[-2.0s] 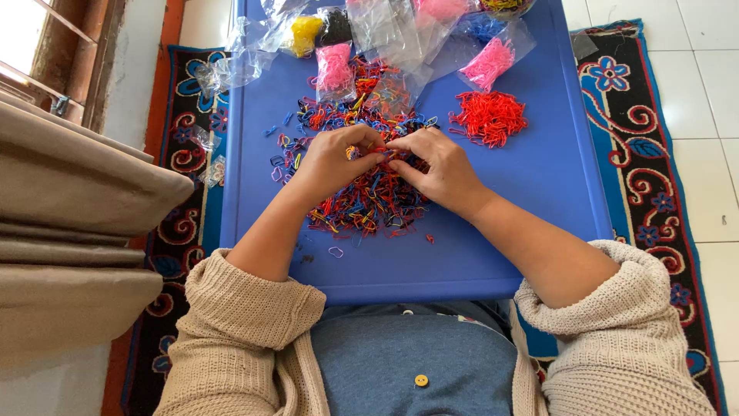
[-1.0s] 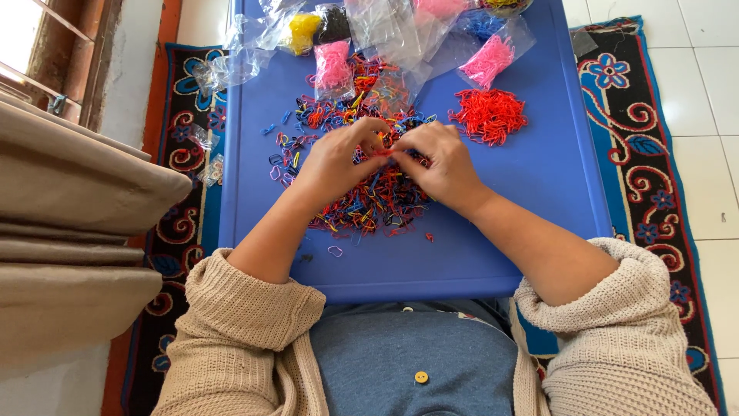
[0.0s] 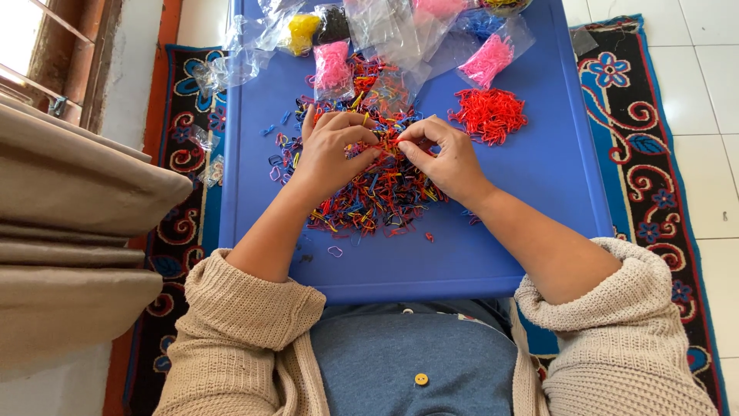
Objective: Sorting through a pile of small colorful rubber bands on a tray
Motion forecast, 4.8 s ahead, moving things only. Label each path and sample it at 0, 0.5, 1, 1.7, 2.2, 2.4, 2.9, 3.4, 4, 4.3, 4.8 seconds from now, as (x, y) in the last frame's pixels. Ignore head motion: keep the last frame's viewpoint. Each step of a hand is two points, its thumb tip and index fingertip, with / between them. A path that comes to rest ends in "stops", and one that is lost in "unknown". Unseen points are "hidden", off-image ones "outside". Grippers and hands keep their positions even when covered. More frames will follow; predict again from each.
pinch of red rubber bands: (396, 142) (391, 147) (388, 153) (395, 143) (393, 148) (411, 131) (485, 101) hidden hidden hidden hidden
left hand: (379, 155)/(376, 146) (385, 158)/(382, 151) (384, 159)/(381, 154) (386, 162)/(384, 129) (385, 153)/(381, 149) (379, 149)/(375, 147) (363, 134)/(370, 136) (355, 134)/(366, 126) (372, 144)/(374, 127) (376, 152)/(379, 141) (383, 146)/(381, 141)
right hand: (401, 143)/(402, 138) (396, 150)/(397, 145) (392, 155)/(392, 150) (399, 151)/(400, 146) (398, 151)/(399, 149) (416, 131)/(416, 130) (492, 100)/(490, 103) (453, 129)/(453, 119) (417, 138)/(415, 132) (409, 146)/(409, 135) (402, 150)/(403, 150)

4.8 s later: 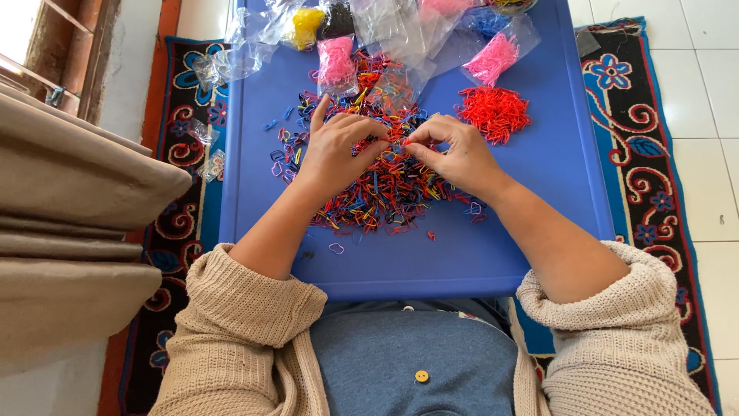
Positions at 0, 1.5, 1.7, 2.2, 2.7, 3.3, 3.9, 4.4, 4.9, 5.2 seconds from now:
pinch of red rubber bands: (405, 143) (424, 126) (438, 118) hidden hidden hidden hidden hidden hidden hidden
left hand: (387, 143)/(385, 138) (391, 165)/(385, 143) (386, 179)/(383, 150) (372, 154)/(365, 143) (355, 129)/(362, 115) (380, 153)/(380, 150) (367, 131)/(368, 127) (387, 172)/(387, 156) (388, 165)/(387, 159) (383, 155)/(382, 149)
right hand: (406, 147)/(407, 147) (425, 134)/(426, 131) (443, 126)/(445, 122) (439, 151)/(446, 139) (409, 168)/(403, 150) (396, 180)/(394, 175) (388, 173)/(388, 167) (404, 150)/(405, 145) (394, 176)/(395, 151) (408, 162)/(404, 146)

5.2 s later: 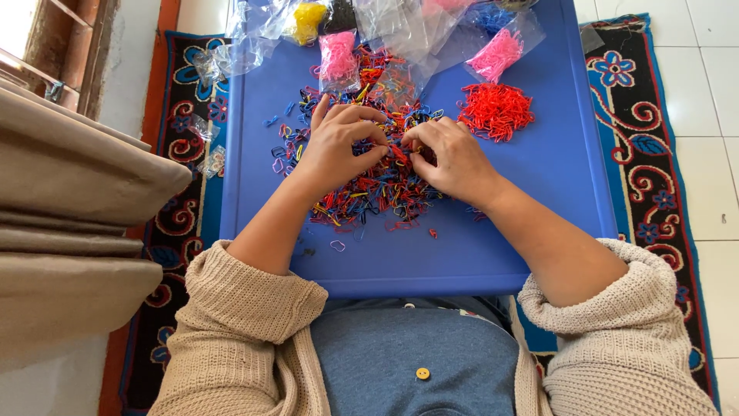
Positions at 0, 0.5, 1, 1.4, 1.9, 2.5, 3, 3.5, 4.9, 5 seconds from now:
pinch of red rubber bands: (398, 150) (396, 149) (402, 141) (398, 146) (410, 140) (497, 91) hidden hidden hidden hidden
left hand: (385, 151)/(384, 145) (391, 152)/(390, 148) (395, 162)/(395, 130) (399, 162)/(395, 147) (390, 155)/(385, 149) (378, 137)/(373, 141) (369, 131)/(370, 122) (379, 134)/(377, 127) (402, 192)/(401, 163) (398, 210)/(406, 159)
right hand: (410, 158)/(406, 142) (399, 156)/(393, 135) (406, 147)/(405, 128) (400, 150)/(400, 135) (415, 136)/(408, 129) (503, 90)/(496, 87) (425, 133)/(419, 126) (383, 193)/(389, 125) (428, 182)/(427, 165) (433, 219)/(422, 156)

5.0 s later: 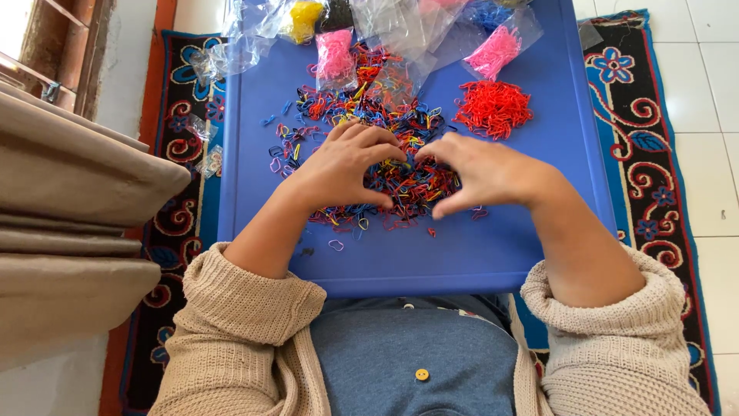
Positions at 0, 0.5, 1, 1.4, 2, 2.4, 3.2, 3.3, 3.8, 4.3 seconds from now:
left hand: (396, 209)/(403, 158) (360, 120)/(369, 87) (382, 150)/(385, 136) (386, 154)/(387, 145) (368, 125)/(368, 122) (364, 125)/(365, 120) (354, 129)/(353, 124) (363, 146)/(361, 124) (358, 145)/(369, 132) (369, 171)/(374, 142)
right hand: (431, 218)/(420, 155) (415, 145)/(407, 125) (410, 149)/(407, 144) (404, 152)/(405, 148) (399, 142)/(399, 136) (382, 130)/(378, 120) (397, 120)/(391, 120) (391, 128)/(389, 126) (402, 142)/(396, 133) (377, 186)/(367, 154)

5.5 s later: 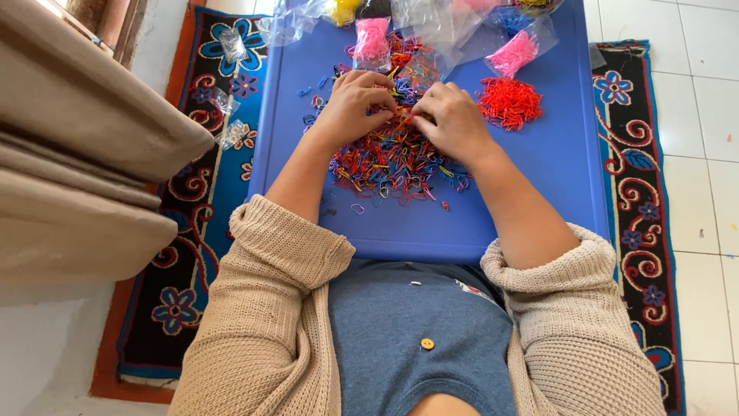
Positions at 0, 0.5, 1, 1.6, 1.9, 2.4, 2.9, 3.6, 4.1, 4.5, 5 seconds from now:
left hand: (392, 114)/(395, 113) (394, 115)/(399, 106) (398, 109)/(399, 101) (387, 89)/(387, 85) (399, 122)/(391, 84) (375, 84)/(387, 69) (400, 107)/(407, 90) (410, 114)/(416, 92) (376, 94)/(379, 89) (386, 101)/(385, 101) (394, 100)/(390, 99)
right hand: (412, 119)/(414, 116) (431, 99)/(430, 97) (415, 110)/(417, 102) (424, 122)/(427, 112) (414, 140)/(437, 88) (442, 89)/(435, 80) (418, 114)/(422, 101) (415, 109)/(420, 103) (423, 101)/(425, 100) (417, 104)/(422, 104) (411, 103)/(413, 97)

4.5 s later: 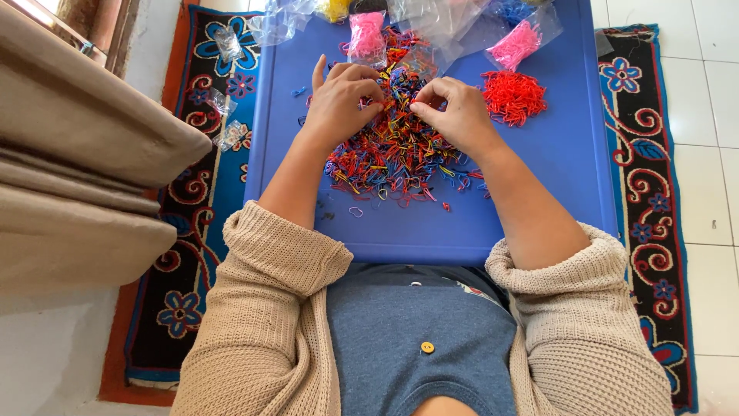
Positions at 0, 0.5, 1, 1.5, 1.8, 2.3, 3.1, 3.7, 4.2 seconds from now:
pinch of red rubber bands: (412, 105) (407, 104) (400, 109) (495, 76) hidden hidden hidden hidden hidden
left hand: (382, 105)/(381, 105) (390, 104)/(386, 103) (396, 110)/(395, 109) (379, 95)/(381, 91) (380, 98)/(381, 97) (395, 137)/(394, 111) (400, 128)/(406, 99) (402, 111)/(396, 105) (387, 107)/(392, 107)
right hand: (413, 107)/(418, 108) (407, 107)/(409, 100) (403, 111)/(403, 109) (503, 77)/(497, 78) (464, 94)/(458, 89) (413, 144)/(411, 107) (414, 126)/(415, 106) (425, 102)/(422, 98) (414, 125)/(413, 119)

